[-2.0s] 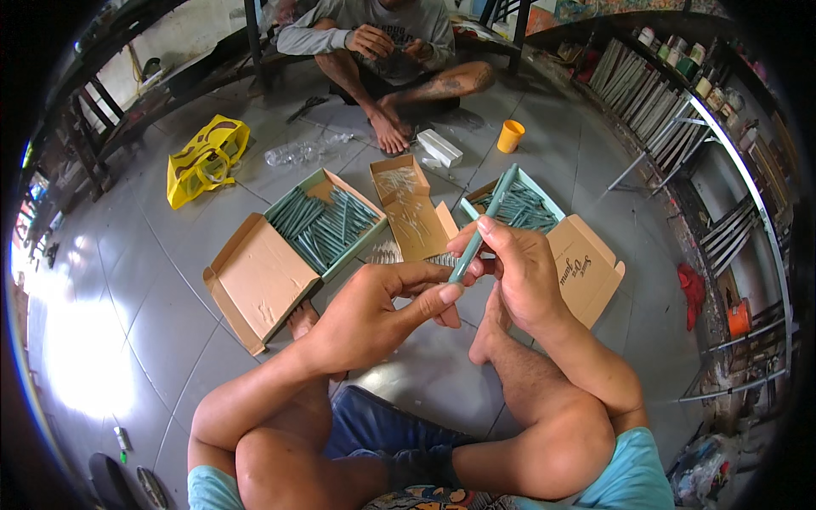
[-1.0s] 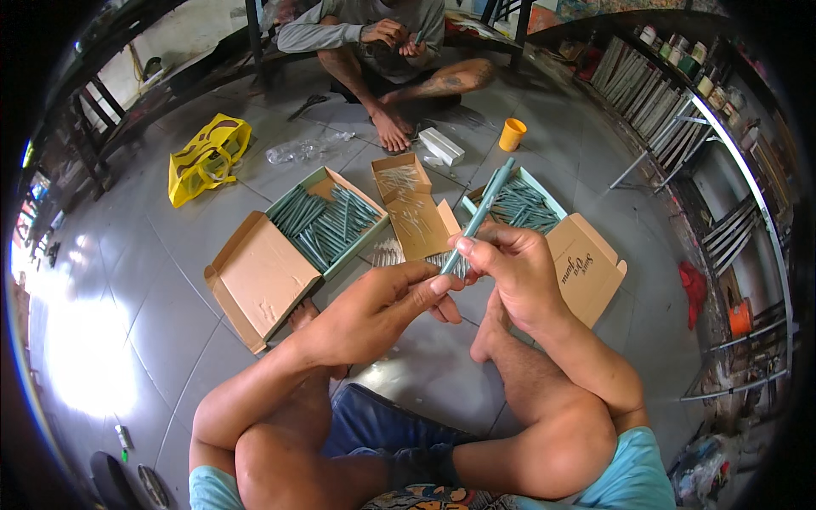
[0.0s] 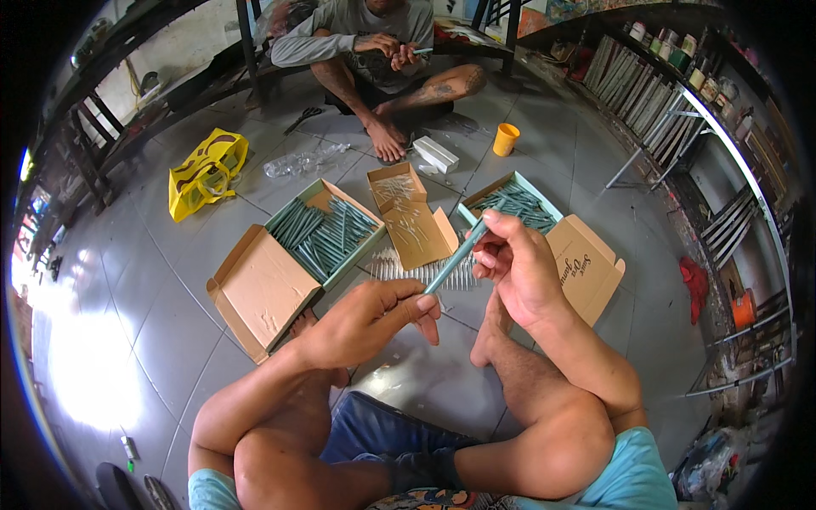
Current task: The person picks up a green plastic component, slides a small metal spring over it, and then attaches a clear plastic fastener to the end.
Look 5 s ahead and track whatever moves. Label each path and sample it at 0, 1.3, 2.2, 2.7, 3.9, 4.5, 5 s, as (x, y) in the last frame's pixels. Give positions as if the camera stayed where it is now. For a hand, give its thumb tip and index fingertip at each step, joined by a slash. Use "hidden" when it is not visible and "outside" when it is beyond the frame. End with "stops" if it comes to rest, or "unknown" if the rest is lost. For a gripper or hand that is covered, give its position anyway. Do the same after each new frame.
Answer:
left hand: (433, 298)/(432, 321) (423, 306)/(423, 347) (427, 301)/(430, 333) (428, 295)/(436, 330) (318, 243)/(338, 249) (321, 264)/(341, 264) (331, 265)/(346, 264)
right hand: (491, 215)/(473, 233) (490, 223)/(475, 244) (435, 276)/(424, 285) (455, 236)/(425, 279) (464, 276)/(464, 266) (431, 242)/(439, 240) (433, 237)/(433, 240)

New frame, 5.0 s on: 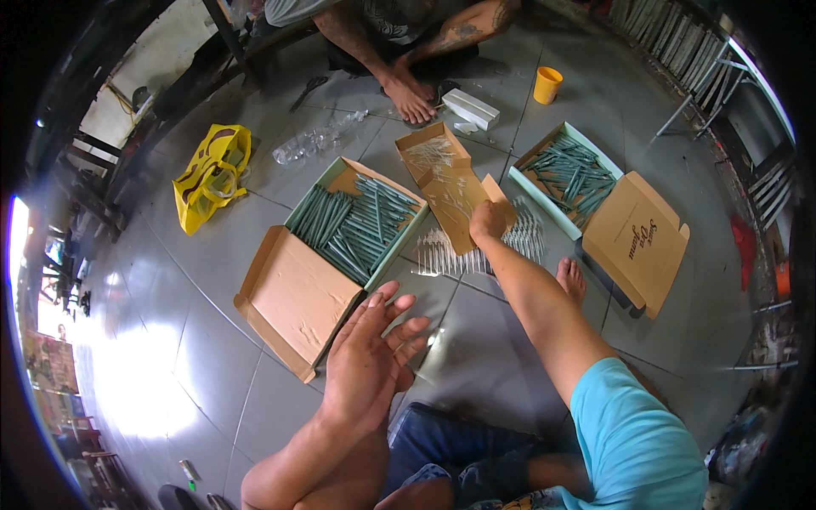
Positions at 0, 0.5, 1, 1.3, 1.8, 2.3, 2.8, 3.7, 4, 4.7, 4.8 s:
thin clear plastic strip with white markings: hidden hidden hidden (474, 208) (470, 233) (536, 303) (532, 370) (516, 363) (521, 363) (543, 351) (543, 350)
left hand: (377, 302)/(395, 289) (365, 300)/(387, 285) (368, 298)/(391, 285) (368, 294)/(390, 278) (424, 256)/(428, 245) (517, 304)/(514, 299) (523, 387)/(513, 375) (512, 357)/(503, 352) (518, 361)/(503, 354) (500, 362)/(485, 362) (499, 361)/(483, 362)
right hand: (485, 207)/(485, 209) (483, 207)/(480, 211) (474, 213)/(480, 211) (473, 209)/(475, 206) (481, 239)/(471, 230) (559, 324)/(556, 275) (545, 385)/(546, 374) (532, 373)/(528, 352) (536, 380)/(535, 359) (586, 361)/(580, 350) (589, 357)/(582, 346)

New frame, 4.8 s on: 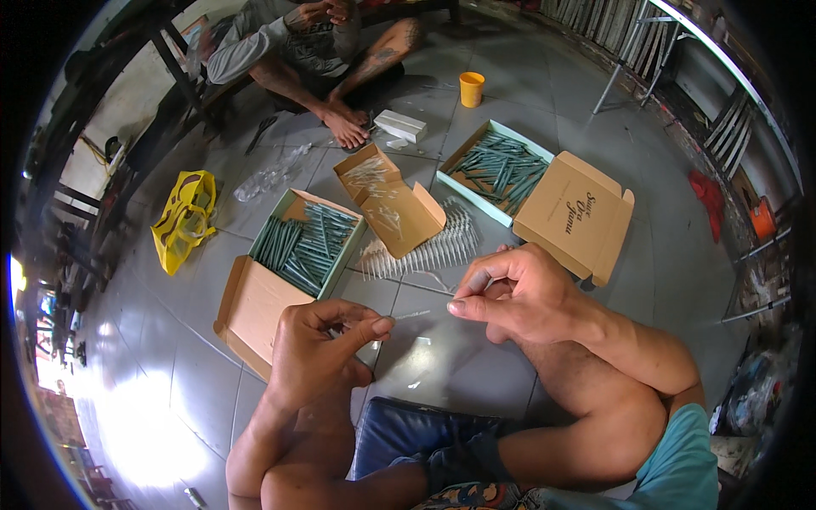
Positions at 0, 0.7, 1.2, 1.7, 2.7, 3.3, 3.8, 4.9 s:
thin clear plastic strip with white markings: (418, 312) (447, 244) (365, 291) (374, 288) (373, 288) (379, 288) (389, 307) (372, 284)
left hand: (381, 324)/(373, 329) (303, 275)/(315, 282) (382, 278)/(405, 291) (396, 290)/(405, 286) (392, 288)/(403, 294) (405, 299)/(410, 295) (417, 314)/(411, 309) (379, 285)/(392, 266)
right hand: (458, 312)/(462, 306) (486, 262)/(482, 264) (459, 303)/(439, 279) (425, 294)/(424, 282) (433, 298)/(422, 300) (426, 307)/(425, 302) (435, 317)/(441, 317) (456, 273)/(444, 280)

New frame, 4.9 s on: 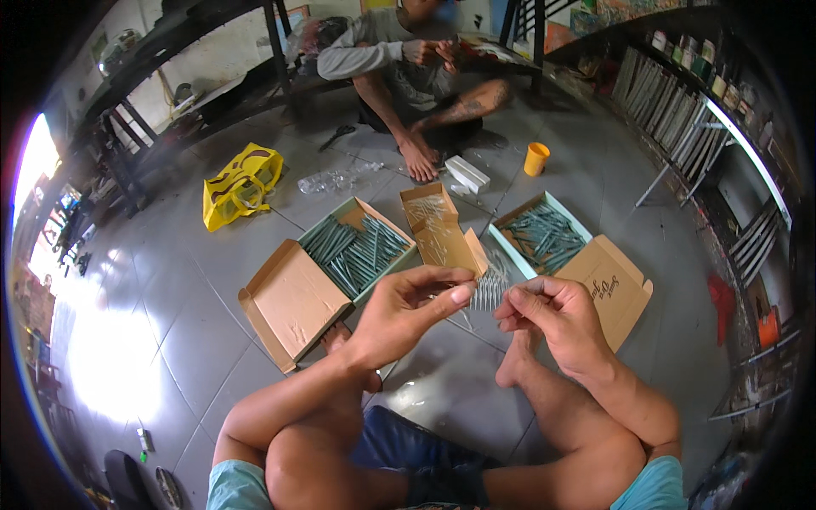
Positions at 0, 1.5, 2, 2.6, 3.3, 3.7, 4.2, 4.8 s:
thin clear plastic strip with white markings: (449, 287) (428, 257) (430, 256) (427, 258) stops
left hand: (460, 287)/(465, 280) (453, 264)/(460, 262) (464, 282)/(471, 287) stops
right hand: (517, 294)/(503, 300) (489, 291)/(484, 290) (491, 289)/(478, 289) stops

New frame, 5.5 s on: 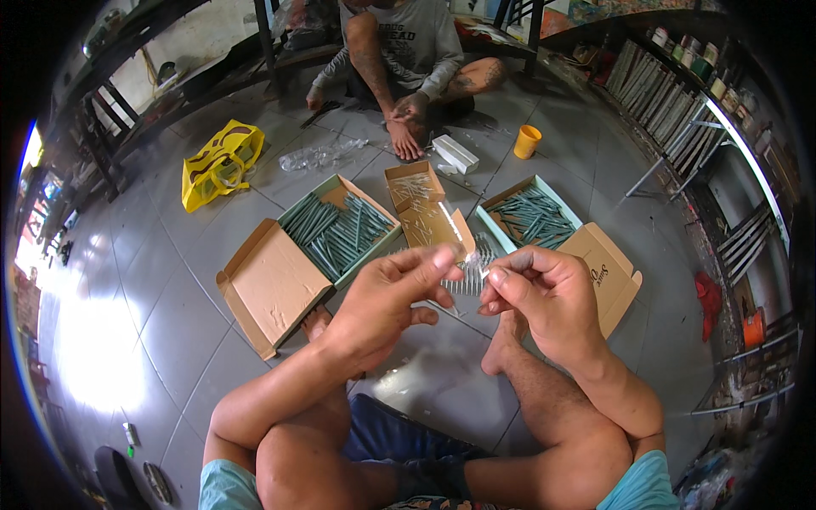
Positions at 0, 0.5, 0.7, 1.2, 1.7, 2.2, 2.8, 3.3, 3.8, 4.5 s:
thin clear plastic strip with white markings: (471, 255) (480, 263) (480, 266) (481, 265) (480, 268) (479, 268) (472, 271) (470, 268) (469, 271) (463, 270)
left hand: (444, 255)/(450, 261) (469, 282)/(464, 275) (467, 280)/(460, 276) (457, 271)/(454, 272) (449, 268)/(447, 270) (437, 260)/(437, 265) (403, 239)/(410, 248) (393, 234)/(400, 243) (409, 236)/(418, 246) (416, 238)/(424, 250)
right hand: (495, 275)/(484, 275) (491, 280)/(484, 275) (490, 282)/(482, 275) (491, 283)/(484, 278) (497, 284)/(490, 279) (507, 286)/(501, 283) (517, 295)/(510, 292) (525, 295)/(520, 293) (515, 291)/(506, 291) (503, 283)/(490, 283)

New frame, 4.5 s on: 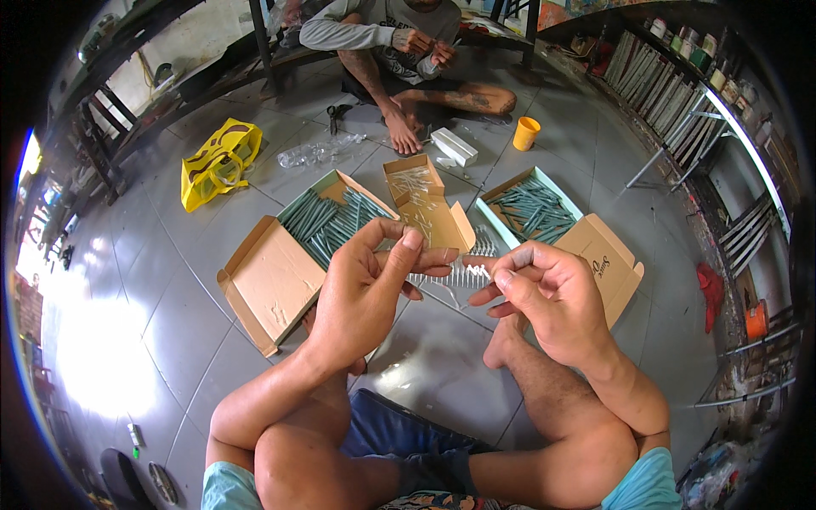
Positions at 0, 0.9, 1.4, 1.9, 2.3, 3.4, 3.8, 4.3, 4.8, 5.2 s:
thin clear plastic strip with white markings: (460, 261) (457, 197) (467, 241) (473, 240) (477, 237) (455, 236) (468, 248) (477, 240) (464, 245) (452, 248)
left hand: (412, 230)/(421, 242) (436, 253)/(440, 254) (404, 231)/(423, 242) (375, 219)/(397, 232) (373, 216)/(394, 230) (395, 232)/(409, 253) (379, 221)/(395, 242) (360, 216)/(380, 230) (371, 221)/(391, 239) (374, 225)/(395, 245)
right hand: (501, 274)/(488, 275) (496, 261)/(482, 263) (516, 257)/(507, 271) (545, 246)/(533, 262) (553, 242)/(541, 259) (484, 277)/(474, 277) (533, 257)/(525, 263) (554, 256)/(546, 263) (516, 278)/(508, 278) (498, 286)/(492, 282)

